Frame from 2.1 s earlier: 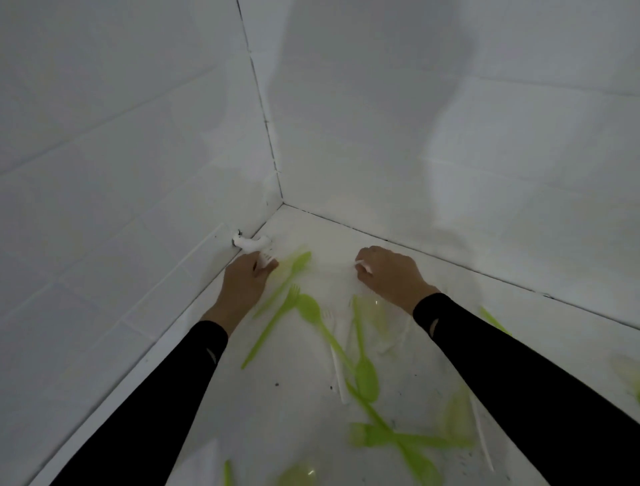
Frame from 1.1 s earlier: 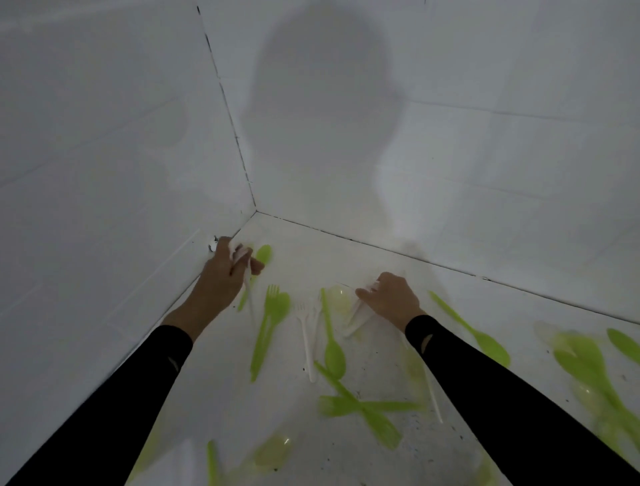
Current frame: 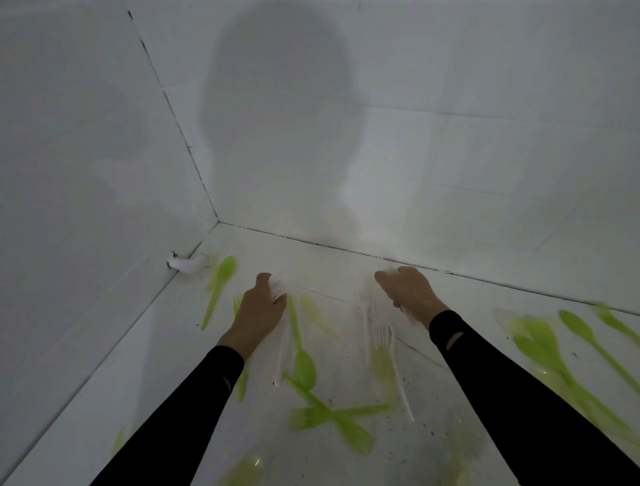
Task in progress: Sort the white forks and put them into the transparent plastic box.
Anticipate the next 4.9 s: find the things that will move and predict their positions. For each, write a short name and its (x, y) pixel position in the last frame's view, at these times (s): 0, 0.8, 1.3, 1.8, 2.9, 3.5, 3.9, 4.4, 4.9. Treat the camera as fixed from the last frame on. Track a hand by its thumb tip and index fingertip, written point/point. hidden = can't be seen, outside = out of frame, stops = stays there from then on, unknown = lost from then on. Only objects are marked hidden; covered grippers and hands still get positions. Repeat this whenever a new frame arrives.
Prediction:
bunch of white plastic forks: (277, 293) (294, 305) (273, 298) (496, 393) (628, 473) (552, 435) outside hidden hidden
bunch of white plastic forks: (392, 286) (410, 313) (459, 321) (551, 380) outside outside outside hidden hidden
left hand: (284, 295)/(273, 283) (313, 316)/(296, 304) (288, 281)/(279, 285) (548, 325)/(513, 350) outside/(624, 477) (556, 465)/(534, 434) outside unknown
right hand: (381, 276)/(393, 287) (387, 309)/(401, 310) (433, 318)/(433, 323) (529, 392)/(544, 396) outside outside outside unknown

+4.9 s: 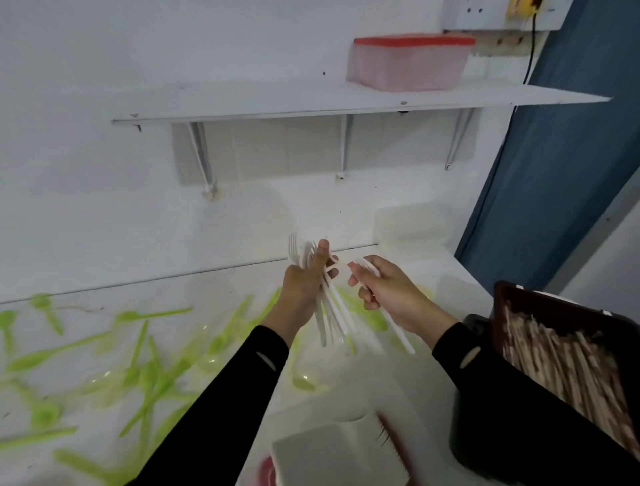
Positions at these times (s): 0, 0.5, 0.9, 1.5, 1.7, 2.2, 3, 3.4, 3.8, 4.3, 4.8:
bunch of white plastic forks: (320, 286) (339, 299) (338, 303) (341, 311) (340, 311) (346, 306) (345, 313) (350, 303) (346, 308) (353, 303) (356, 303)
bunch of white plastic forks: (381, 301) (393, 317) (378, 304) hidden hidden hidden hidden hidden hidden hidden hidden
left hand: (328, 238)/(335, 259) (356, 277)/(356, 279) (354, 268)/(357, 289) (343, 268)/(345, 292) (338, 264)/(344, 290) (340, 276)/(348, 275) (322, 265)/(339, 271) (316, 271)/(334, 275) (313, 273)/(342, 288) (326, 283)/(346, 288) (345, 291)/(358, 292)
right hand: (353, 265)/(350, 273) (380, 262)/(375, 270) (374, 285)/(362, 286) (347, 301)/(338, 277) (344, 303)/(336, 281) (355, 292)/(349, 281) (344, 306)/(336, 285) (357, 298)/(346, 281) (344, 297)/(340, 284) (355, 296)/(347, 282) (357, 295)/(351, 284)

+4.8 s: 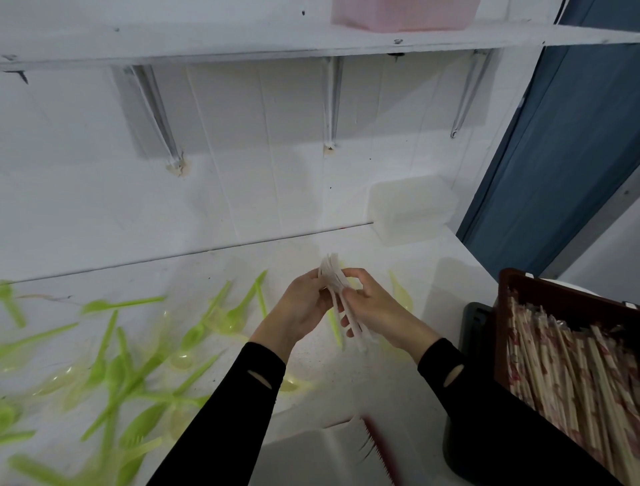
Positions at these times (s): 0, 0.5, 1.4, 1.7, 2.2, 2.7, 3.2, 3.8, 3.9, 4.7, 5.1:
bunch of white plastic forks: (342, 295) (351, 291) (356, 292) (353, 290) (347, 287) (347, 291) (345, 273) outside outside outside outside
left hand: (329, 281)/(345, 281) (331, 281)/(346, 274) (319, 285)/(328, 273) (332, 276)/(351, 274) (336, 270)/(343, 269) (332, 267)/(335, 263) (342, 269)/(347, 276) (368, 485)/(372, 482) outside outside/(397, 479) outside/(391, 475)
right hand: (343, 287)/(336, 273) (351, 277)/(339, 271) (345, 281)/(342, 270) (344, 275)/(342, 268) (342, 274)/(335, 266) (338, 281)/(337, 257) (337, 285)/(352, 246) (370, 297)/(360, 302) (367, 302)/(359, 305) (367, 312)/(362, 315) (365, 316)/(363, 321)

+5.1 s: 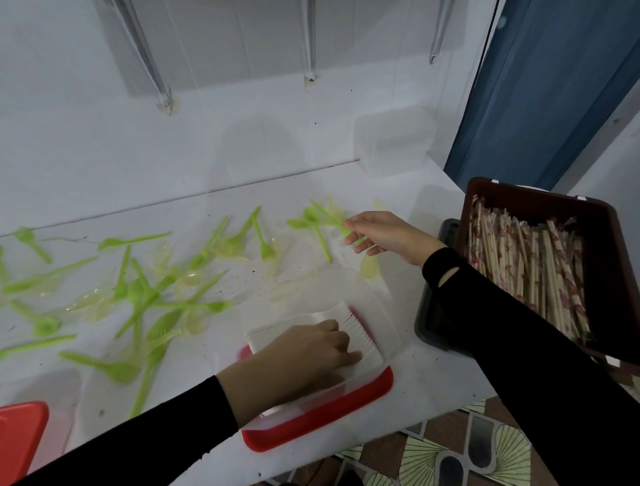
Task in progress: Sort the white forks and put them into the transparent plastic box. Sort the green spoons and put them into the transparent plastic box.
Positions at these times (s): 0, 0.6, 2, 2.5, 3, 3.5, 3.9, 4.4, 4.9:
bunch of white plastic forks: (335, 359) (320, 361) hidden hidden hidden hidden hidden hidden hidden
small red lid: (18, 441) (18, 441) outside (5, 444) (9, 444) outside outside (30, 436) (8, 442)
left hand: (348, 356)/(367, 337) (333, 373)/(357, 355) outside outside/(13, 457) outside/(26, 481) outside/(36, 441) outside outside outside
right hand: (345, 221)/(344, 228) (316, 263)/(321, 280) (98, 405)/(97, 368) outside outside/(4, 407) outside/(32, 398) outside/(30, 398) outside/(62, 383) outside/(39, 387)

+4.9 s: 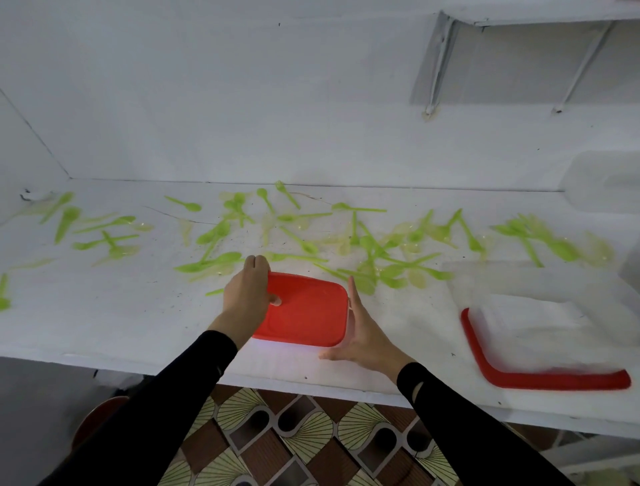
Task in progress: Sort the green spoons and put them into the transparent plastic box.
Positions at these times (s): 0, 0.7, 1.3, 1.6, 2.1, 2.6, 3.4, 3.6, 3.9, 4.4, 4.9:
small red lid: (299, 310) (307, 315) (348, 323) (334, 278) (404, 348) (404, 342) (395, 350) (395, 350) (395, 350) hidden hidden
small transparent plastic box: (302, 331) (317, 324) (373, 295) (406, 253) (396, 289) (405, 318) (382, 347) stops
bunch of translucent yellow-green spoons: hidden hidden hidden hidden hidden hidden (418, 279) (412, 274) (452, 231) (477, 241) (487, 231)
left hand: (276, 299)/(263, 275) (283, 288)/(274, 272) (329, 280)/(334, 282) (295, 258)/(295, 259) (367, 359)/(358, 351) (378, 359)/(360, 360) (412, 276)/(424, 274) (415, 282)/(419, 275) (462, 242)/(460, 231) (502, 250)/(479, 238) (492, 229)/(489, 226)
right hand: (319, 358)/(353, 277) (334, 365)/(351, 283) (356, 276)/(342, 250) (443, 226)/(446, 210) (447, 298)/(435, 304) (457, 333)/(471, 305) (517, 233)/(509, 241) (565, 226)/(554, 230) (606, 236)/(575, 238) (577, 263)/(570, 267) (525, 274)/(515, 275)

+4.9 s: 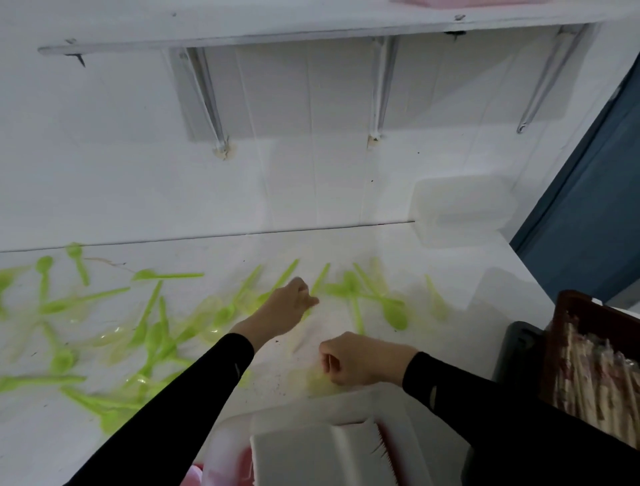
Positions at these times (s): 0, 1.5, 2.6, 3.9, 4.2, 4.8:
bunch of translucent yellow-green spoons: (303, 303) (345, 295) (371, 247) (336, 294) (326, 296) (316, 279)
translucent yellow-green spoon: hidden hidden hidden (423, 371) (423, 368) (341, 265)
left hand: (311, 298)/(305, 297) (370, 277)/(352, 286) (375, 249)/(377, 236) (343, 273)/(345, 269) (339, 263)/(335, 265) (311, 240)/(316, 252)
right hand: (335, 368)/(325, 369) (365, 269)/(363, 275) (426, 290)/(424, 284) (390, 277)/(387, 290) (385, 363)/(407, 350) (349, 267)/(354, 276)

